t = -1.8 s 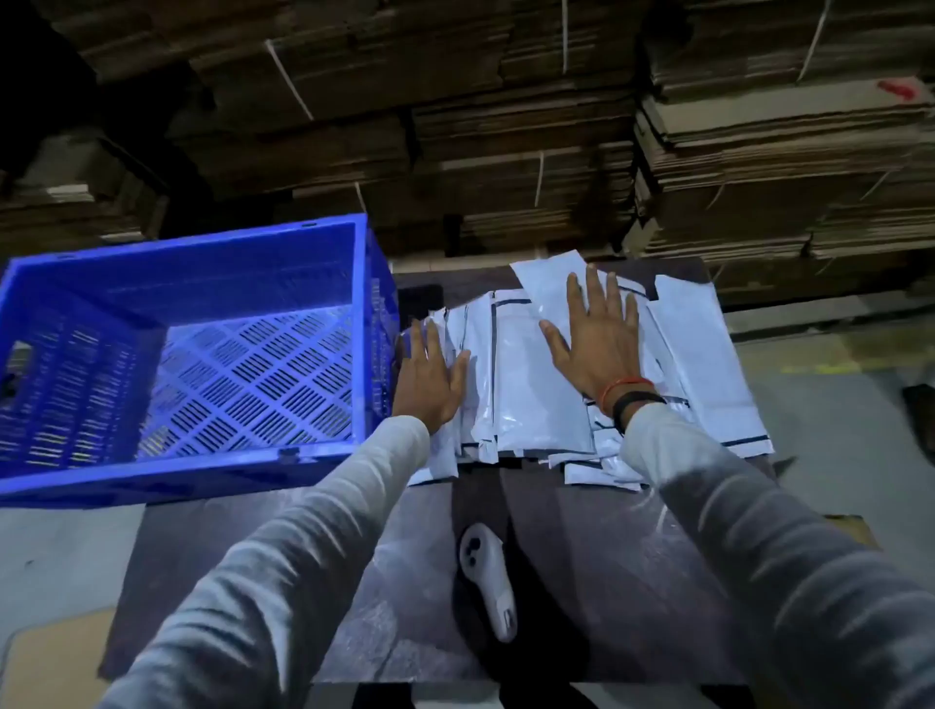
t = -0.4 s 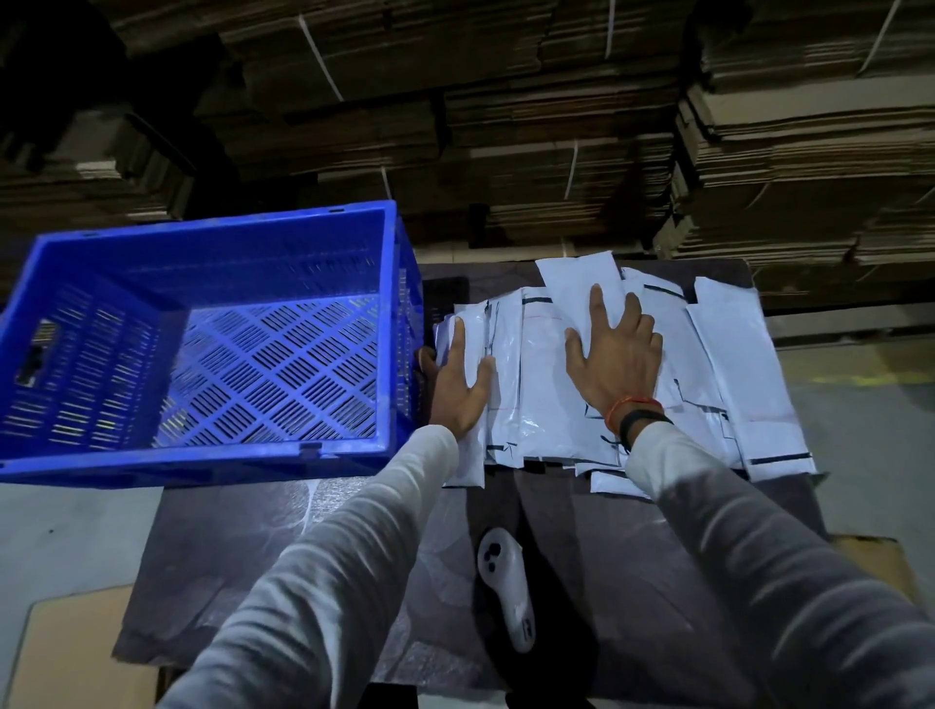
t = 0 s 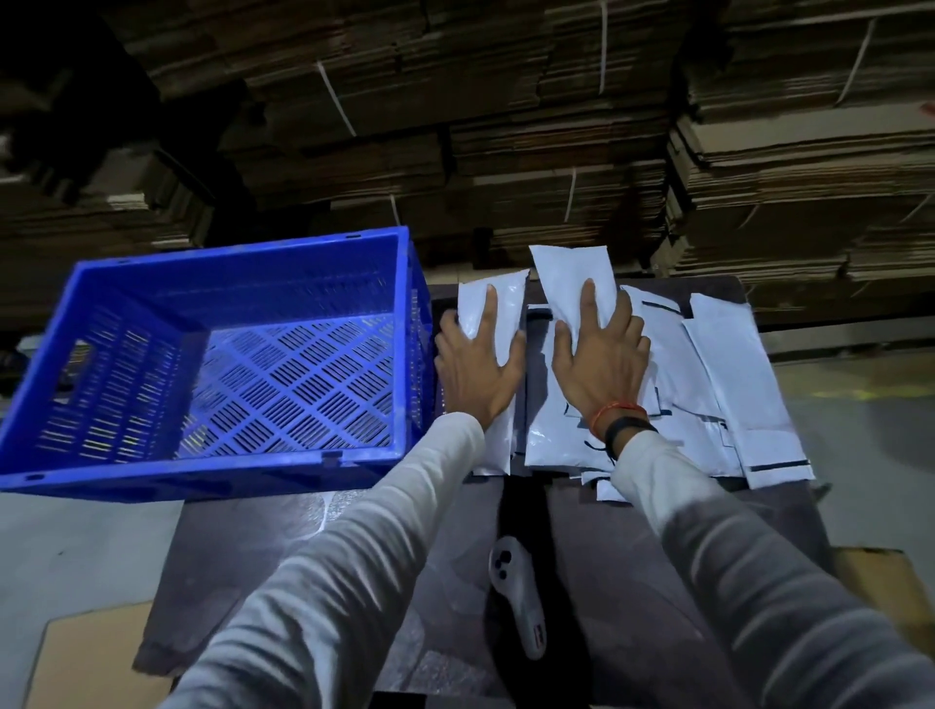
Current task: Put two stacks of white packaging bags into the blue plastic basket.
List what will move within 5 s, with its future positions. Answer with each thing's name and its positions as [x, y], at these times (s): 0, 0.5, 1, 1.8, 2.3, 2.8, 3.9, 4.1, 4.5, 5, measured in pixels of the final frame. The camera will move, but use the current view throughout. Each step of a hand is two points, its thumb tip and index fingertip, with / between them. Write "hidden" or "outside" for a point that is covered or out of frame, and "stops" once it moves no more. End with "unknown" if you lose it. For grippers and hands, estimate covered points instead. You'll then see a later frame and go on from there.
white packaging bag: [489, 365] [385, 305] [351, 317] [317, 329] [249, 341] [167, 376] [188, 397] stops
white packaging bag: [587, 336] [493, 282] [325, 283] [371, 315] [323, 318] [243, 359] [250, 386] [242, 390] stops
left hand: [517, 331]/[483, 287] [404, 263]/[359, 205] [258, 280]/[228, 227] [367, 355]/[291, 290] [271, 355]/[210, 287] [181, 377]/[126, 325] [206, 385]/[177, 337] [203, 329]/[163, 280] [230, 282]/[200, 231] [498, 317]/[460, 262]
right hand: [565, 324]/[596, 288] [456, 273]/[500, 220] [280, 282]/[320, 225] [327, 314]/[362, 272] [269, 316]/[306, 274] [186, 356]/[222, 315] [198, 392]/[217, 336] [202, 373]/[222, 314] [259, 321]/[289, 259] [518, 322]/[554, 263]

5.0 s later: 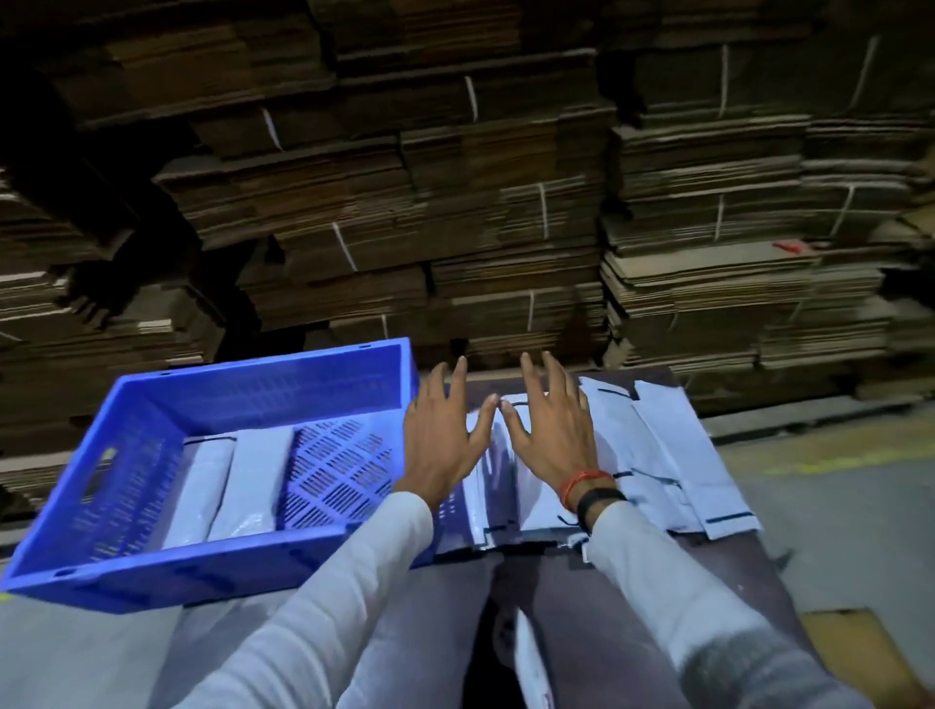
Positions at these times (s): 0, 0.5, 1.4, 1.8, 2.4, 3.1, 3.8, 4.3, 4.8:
white packaging bag: [533, 490] [533, 490] [549, 451] [544, 455] [531, 452] [522, 448] [345, 368] [272, 439] [321, 469]
white packaging bag: hidden [615, 451] [616, 447] [609, 458] [609, 460] [614, 446] [418, 354] [316, 416] [360, 455]
left hand: [492, 397]/[460, 359] [579, 451]/[539, 418] [578, 446]/[547, 412] [572, 453]/[544, 417] [558, 448]/[533, 414] [548, 443]/[523, 406] [368, 369]/[341, 318] [281, 428]/[267, 394] [344, 464]/[319, 439]
right hand: [507, 400]/[528, 357] [612, 427]/[629, 396] [622, 431]/[614, 413] [577, 468]/[601, 425] [578, 484]/[593, 445] [600, 448]/[612, 412] [422, 352]/[437, 310] [322, 417]/[336, 375] [353, 454]/[371, 425]

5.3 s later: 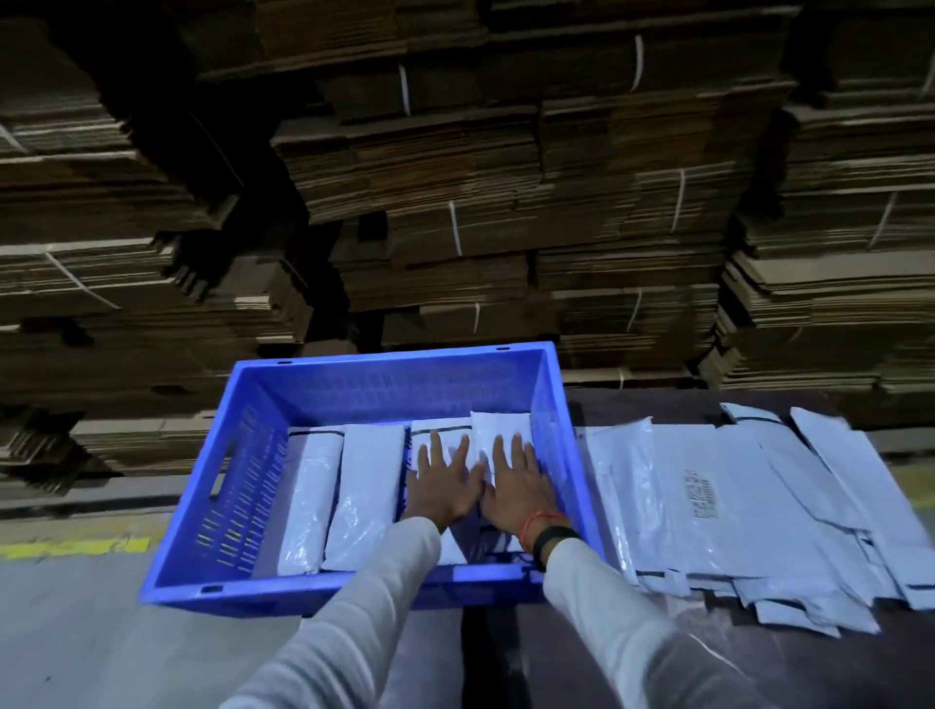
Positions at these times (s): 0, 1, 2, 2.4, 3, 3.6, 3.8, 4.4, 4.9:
white packaging bag: [789, 465] hidden [789, 461] [779, 461] [811, 457] [784, 421] [714, 401] [386, 441] [283, 483]
white packaging bag: [874, 501] [874, 501] [858, 501] [844, 497] [863, 497] [845, 451] [791, 417] [512, 413] [382, 467]
left hand: [480, 463]/[462, 432] [812, 416]/[751, 360] [860, 469]/[814, 428] [842, 472]/[805, 432] [872, 463]/[840, 420] [846, 425]/[810, 373] [767, 401]/[741, 345] [427, 429]/[404, 374] [316, 470]/[303, 422]
right hand: [484, 478]/[501, 433] [841, 421]/[864, 367] [868, 491]/[886, 450] [844, 496]/[863, 460] [863, 483]/[874, 451] [850, 423]/[857, 390] [794, 392]/[803, 356] [481, 388]/[498, 344] [341, 445]/[368, 411]

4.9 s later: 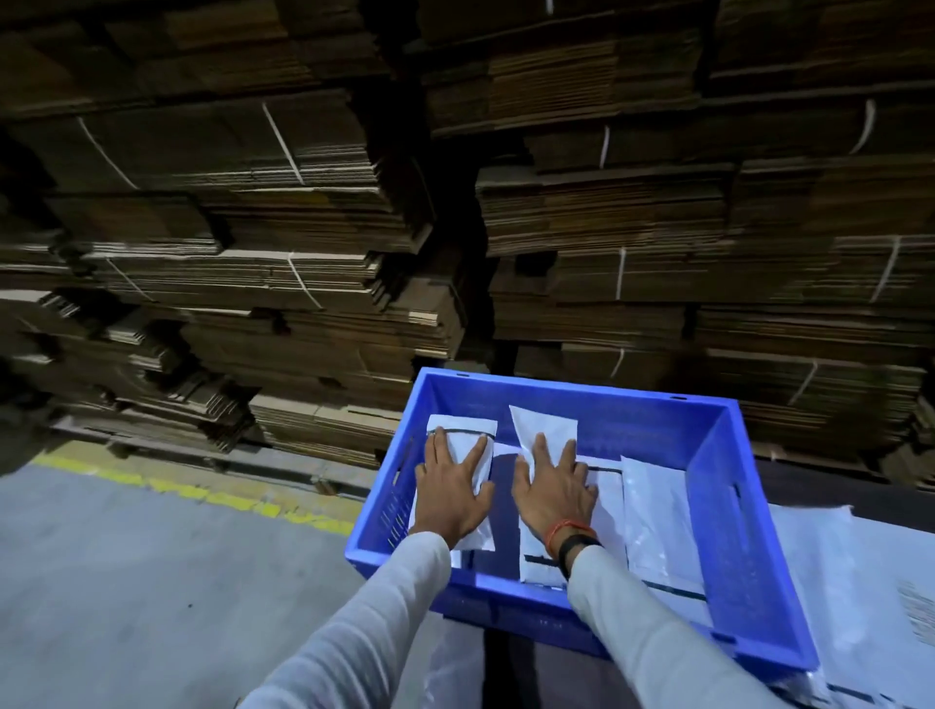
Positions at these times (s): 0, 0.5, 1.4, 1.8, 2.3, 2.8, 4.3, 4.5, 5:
white packaging bag: [546, 490] [512, 503] stops
left hand: [490, 478]/[483, 431] [484, 495]/[465, 454] [624, 449]/[582, 399] outside/[862, 433] outside outside outside outside outside
right hand: [520, 459]/[542, 433] [485, 482]/[506, 459] [636, 457]/[659, 414] outside outside outside outside outside outside

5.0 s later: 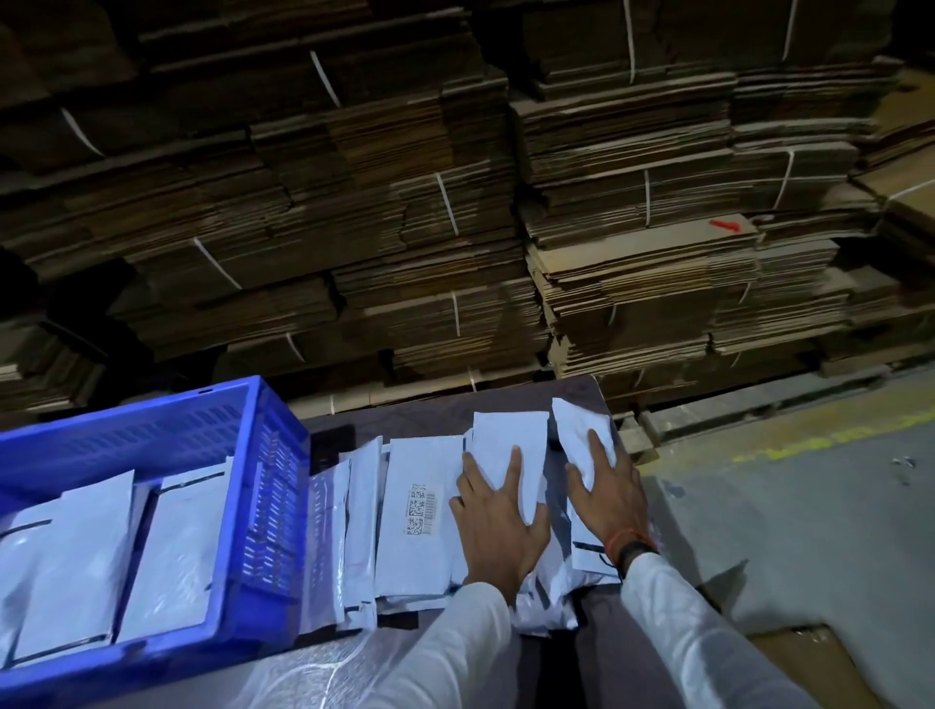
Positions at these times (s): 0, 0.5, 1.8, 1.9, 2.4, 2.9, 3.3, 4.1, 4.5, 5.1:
white packaging bag: [592, 482] [468, 389] [193, 527] [198, 532] [211, 533] stops
white packaging bag: [505, 494] [335, 409] [163, 543] [166, 545] stops
left hand: [543, 502]/[513, 449] [381, 406]/[342, 345] [175, 519]/[145, 491] [179, 525]/[152, 497] [168, 475]/[149, 439] [328, 419]/[292, 370] [459, 449]/[423, 400] [467, 525]/[429, 471] [464, 526]/[437, 476] [445, 517]/[435, 470]
right hand: [571, 466]/[596, 431] [447, 376]/[482, 333] [170, 509]/[218, 465] [179, 512]/[222, 468] [105, 500]/[154, 439] [320, 420]/[351, 361] [492, 428]/[521, 379] [510, 531]/[548, 486] stops

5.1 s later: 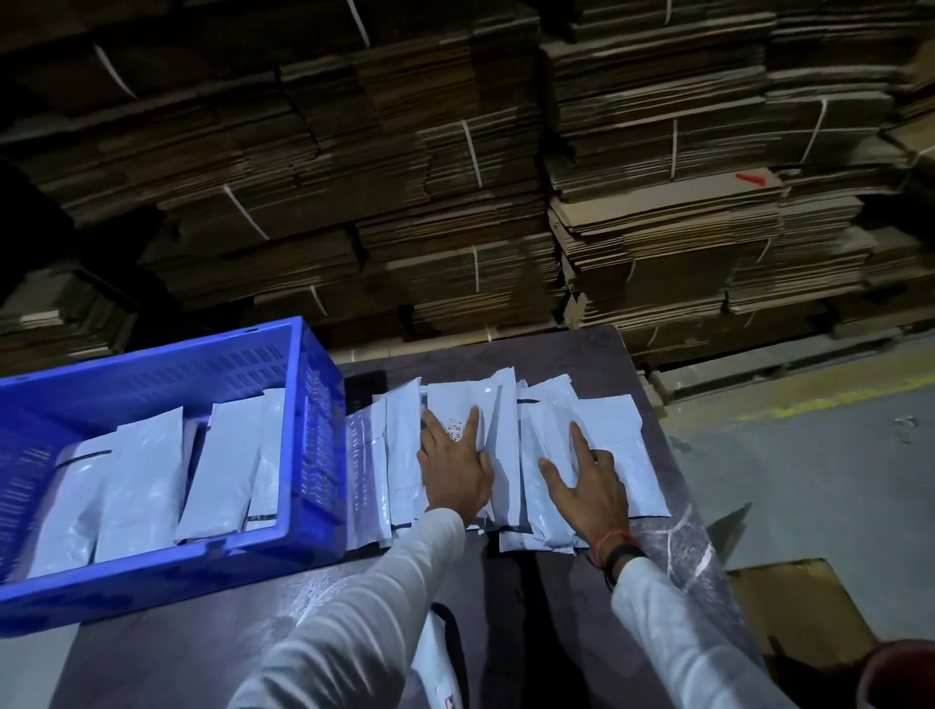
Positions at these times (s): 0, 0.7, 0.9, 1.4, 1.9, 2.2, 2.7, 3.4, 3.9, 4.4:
white bag with barcode label: [462, 441] [335, 356] [202, 362] [159, 442] [230, 466] [223, 468] stops
white packaging bag: [555, 468] [415, 374] [271, 364] [193, 440] [253, 457] [240, 460] [259, 471] [259, 471] hidden hidden
left hand: [481, 446]/[471, 404] [347, 355]/[329, 295] [208, 360]/[181, 301] [153, 436]/[142, 398] [230, 464]/[220, 436] [220, 443]/[206, 415] [278, 365]/[255, 320] [527, 400]/[484, 363] [542, 441]/[516, 414] [554, 445]/[526, 413]
right hand: [547, 458]/[579, 422] [395, 366]/[437, 312] [258, 358]/[305, 294] [179, 425]/[224, 374] [237, 447]/[274, 403] [225, 433]/[259, 393] [269, 366]/[303, 314] [566, 392]/[597, 350] [595, 467]/[624, 431] [603, 465]/[630, 428]

